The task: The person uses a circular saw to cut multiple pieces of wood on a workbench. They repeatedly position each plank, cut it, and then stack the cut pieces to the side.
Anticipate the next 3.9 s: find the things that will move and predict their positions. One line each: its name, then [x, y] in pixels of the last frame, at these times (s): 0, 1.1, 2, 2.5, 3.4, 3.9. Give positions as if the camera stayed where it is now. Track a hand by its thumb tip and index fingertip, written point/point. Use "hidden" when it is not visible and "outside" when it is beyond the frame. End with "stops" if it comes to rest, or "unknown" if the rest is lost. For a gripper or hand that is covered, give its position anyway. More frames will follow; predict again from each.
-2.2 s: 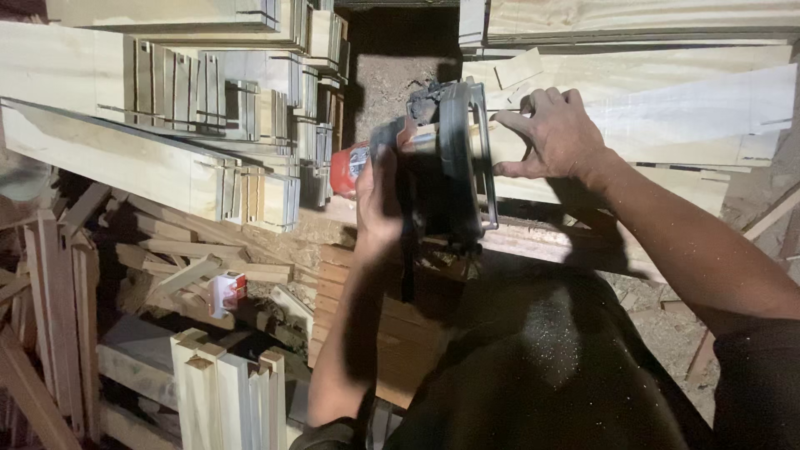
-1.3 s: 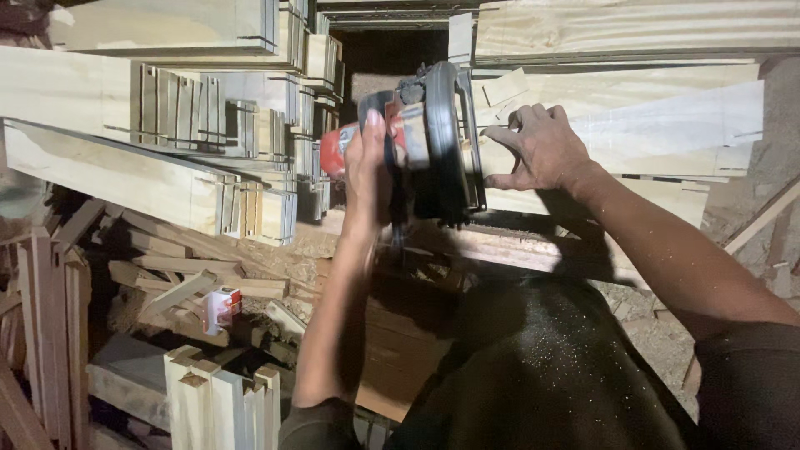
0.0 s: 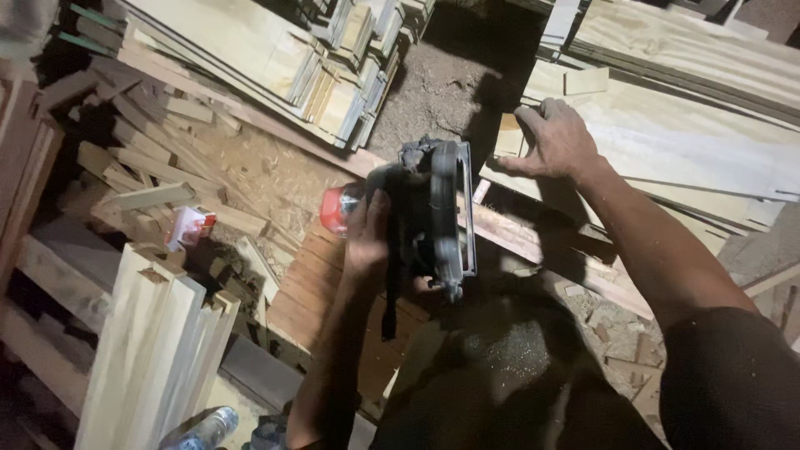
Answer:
red and black circular saw: [410, 215] [408, 220] [405, 231] [409, 227] [402, 239] [402, 239]
pale slotted wooden plank bundle: [650, 150] [684, 292] [689, 216] [709, 197] [692, 208] [688, 215]
left hand: [401, 223]/[395, 200] [361, 207]/[394, 193] [396, 259]/[394, 198] [392, 244]/[382, 215] [367, 234]/[367, 215] [377, 229]/[384, 225]
right hand: [501, 166]/[521, 113] [739, 279]/[680, 264] [646, 232]/[667, 186] [549, 160]/[583, 121] [550, 139]/[586, 111] [666, 97]/[703, 81]

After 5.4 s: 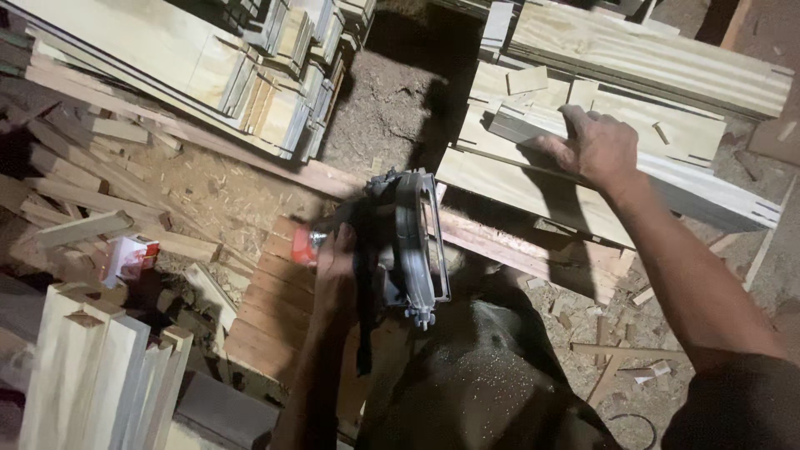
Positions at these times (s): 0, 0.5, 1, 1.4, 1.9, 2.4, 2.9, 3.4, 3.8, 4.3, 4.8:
red and black circular saw: [385, 244] [391, 241] [403, 221] [426, 192] [444, 177] [447, 173] [450, 170] [446, 168] [440, 167] [442, 154] [449, 138]
pale slotted wooden plank bundle: [631, 166] [605, 176] [599, 142] stops
left hand: [360, 249]/[370, 236] [342, 239]/[354, 229] [360, 222]/[362, 208] [411, 196]/[401, 162] [411, 157]/[428, 164] [415, 159]/[430, 171] [424, 151]/[434, 150] [414, 153]/[429, 159] [404, 147]/[419, 149] [418, 149]/[424, 143] [410, 115]/[428, 140]
right hand: [540, 141]/[564, 111] [503, 184]/[533, 124] [494, 162]/[504, 107] [493, 167]/[503, 112] [493, 166]/[501, 117] [491, 167]/[501, 120] [491, 167]/[500, 121] [489, 168]/[500, 120] [489, 169]/[500, 122] [489, 168]/[500, 119] [488, 167]/[501, 128]

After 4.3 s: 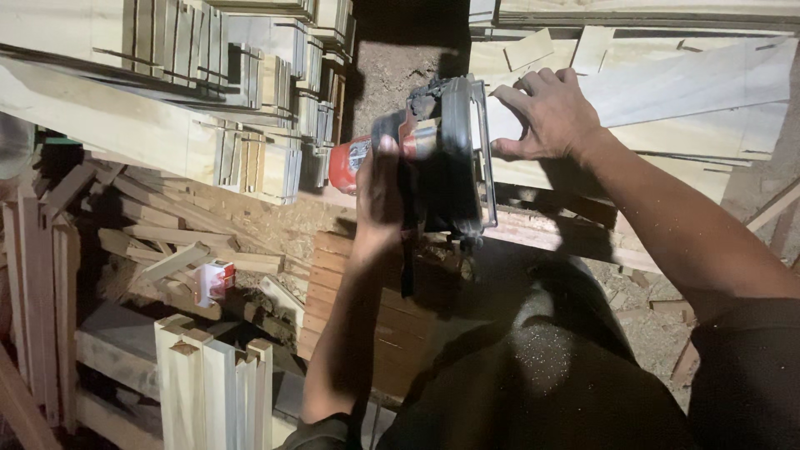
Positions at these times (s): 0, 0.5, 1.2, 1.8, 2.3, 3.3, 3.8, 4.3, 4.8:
red and black circular saw: [428, 161] [426, 148] [422, 134] [421, 121] [415, 95] [378, 233] [366, 254] [381, 250] [363, 263]
pale slotted wooden plank bundle: [622, 95] [620, 96] [619, 98] [618, 96] [615, 97] [604, 110] [605, 108] [614, 126] [672, 327]
left hand: [400, 162]/[406, 153] [376, 137]/[407, 153] [374, 118]/[406, 131] [372, 97]/[407, 105] [394, 57]/[398, 62] [369, 241]/[349, 220] [328, 247]/[350, 233] [358, 261]/[344, 237] [320, 254]/[349, 237]
right hand: [493, 153]/[499, 95] [491, 153]/[502, 105] [492, 154]/[503, 103] [491, 151]/[500, 98] [490, 149]/[497, 97] [462, 168]/[463, 102] [453, 149]/[470, 95] [572, 163]/[582, 99] [687, 346]/[682, 313]

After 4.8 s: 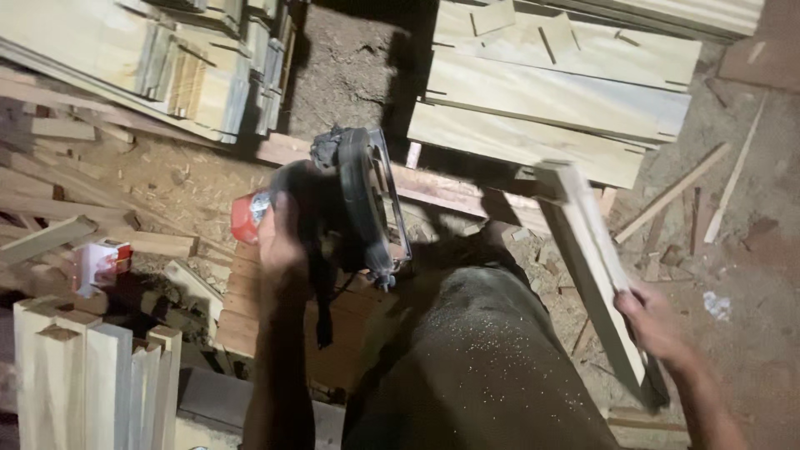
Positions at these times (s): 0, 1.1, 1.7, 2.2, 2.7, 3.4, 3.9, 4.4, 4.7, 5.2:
red and black circular saw: [330, 209] [339, 209] [353, 215] [363, 205] [394, 156] [413, 118] [409, 112] [413, 103] [410, 99] [410, 74]
pale slotted wooden plank bundle: [602, 281] [612, 299] [594, 225] [575, 100] [568, 80] [571, 76] [570, 73] [572, 75] [574, 72] [576, 67]
left hand: [284, 192]/[314, 182] [294, 199]/[317, 174] [343, 254]/[312, 200] [343, 214]/[328, 191] [374, 158]/[360, 126] [377, 128]/[387, 107] [366, 97]/[387, 87] [366, 94]/[388, 111] [360, 78]/[386, 99] [361, 33]/[390, 42]
right hand: [617, 295]/[609, 270] [622, 284]/[603, 289] [593, 229]/[592, 203] [539, 135]/[551, 75] [465, 108]/[468, 53] [460, 115]/[467, 62] [461, 115]/[465, 60] [459, 115]/[465, 64] [459, 113]/[466, 61] [460, 107]/[467, 59]

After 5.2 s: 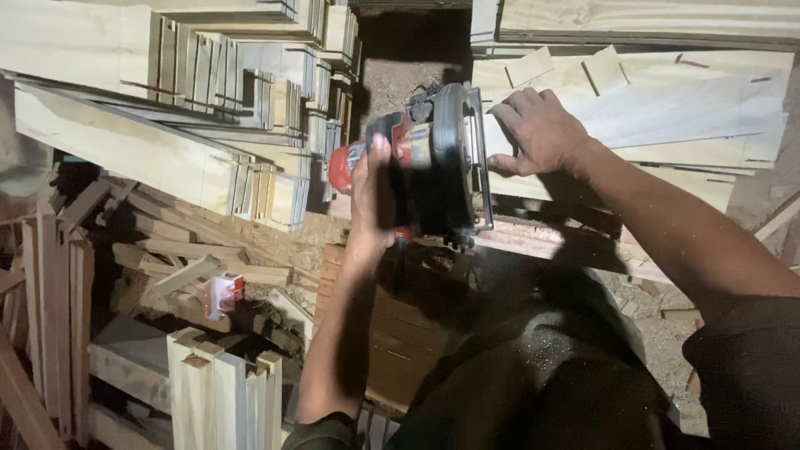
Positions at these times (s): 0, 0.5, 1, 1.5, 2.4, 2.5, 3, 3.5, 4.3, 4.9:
red and black circular saw: [424, 162] [420, 133] [399, 144] [397, 216] [413, 240] [422, 227] [435, 206] [434, 200] [434, 187] [433, 170]
pale slotted wooden plank bundle: [621, 117] [623, 116] [615, 118] [597, 129] [612, 128] [615, 128] [620, 126] stops
left hand: [372, 139]/[406, 131] [371, 97]/[400, 122] [347, 129]/[372, 126] [394, 225]/[357, 190] [377, 242]/[393, 222] [420, 252]/[381, 211] [400, 203]/[409, 182] [399, 194]/[410, 173] [406, 214]/[393, 161] [386, 164]/[409, 181]
right hand: [491, 166]/[499, 114] [491, 163]/[498, 110] [498, 149]/[499, 112] [489, 152]/[485, 111] [494, 165]/[499, 111] [497, 165]/[500, 110] [497, 164]/[499, 112] [494, 164]/[502, 115] [497, 165]/[504, 117] [502, 161]/[503, 112]

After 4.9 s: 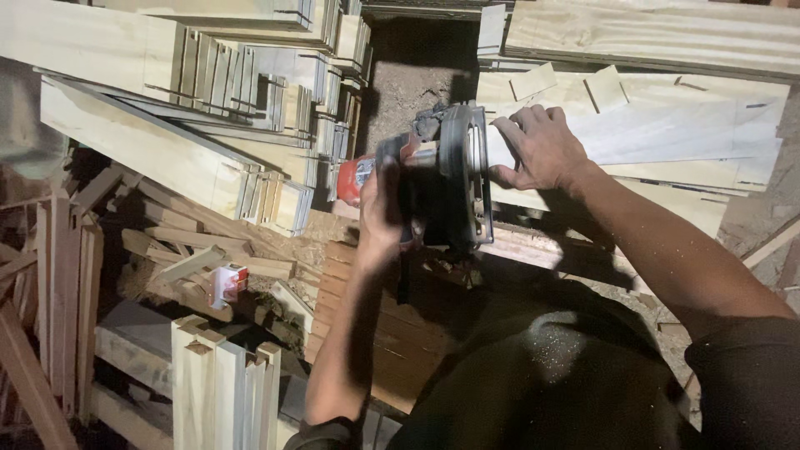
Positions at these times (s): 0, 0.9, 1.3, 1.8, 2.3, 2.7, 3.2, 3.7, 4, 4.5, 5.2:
red and black circular saw: [429, 177] [425, 148] [418, 128] [389, 220] [368, 256] [364, 260] [377, 260] [423, 231] [436, 218] [443, 223] [445, 218]
pale slotted wooden plank bundle: [616, 138] [616, 138] [615, 140] [593, 140] [624, 197] [697, 169] [639, 169] [613, 142] [617, 144] stops
left hand: [383, 169]/[405, 187] [380, 121]/[409, 129] [375, 98]/[406, 101] [337, 210]/[366, 189] [314, 244]/[344, 219] [308, 250]/[341, 226] [340, 248]/[361, 226] [413, 272]/[387, 212] [421, 253]/[393, 205] [423, 254]/[399, 214] [402, 211]/[418, 221]
right hand: [498, 170]/[502, 123] [502, 175]/[499, 125] [501, 170]/[502, 124] [537, 181]/[538, 116] [630, 178]/[615, 187] [700, 151]/[688, 154] [548, 205]/[579, 143] [500, 182]/[509, 123] [499, 189]/[507, 130] stops

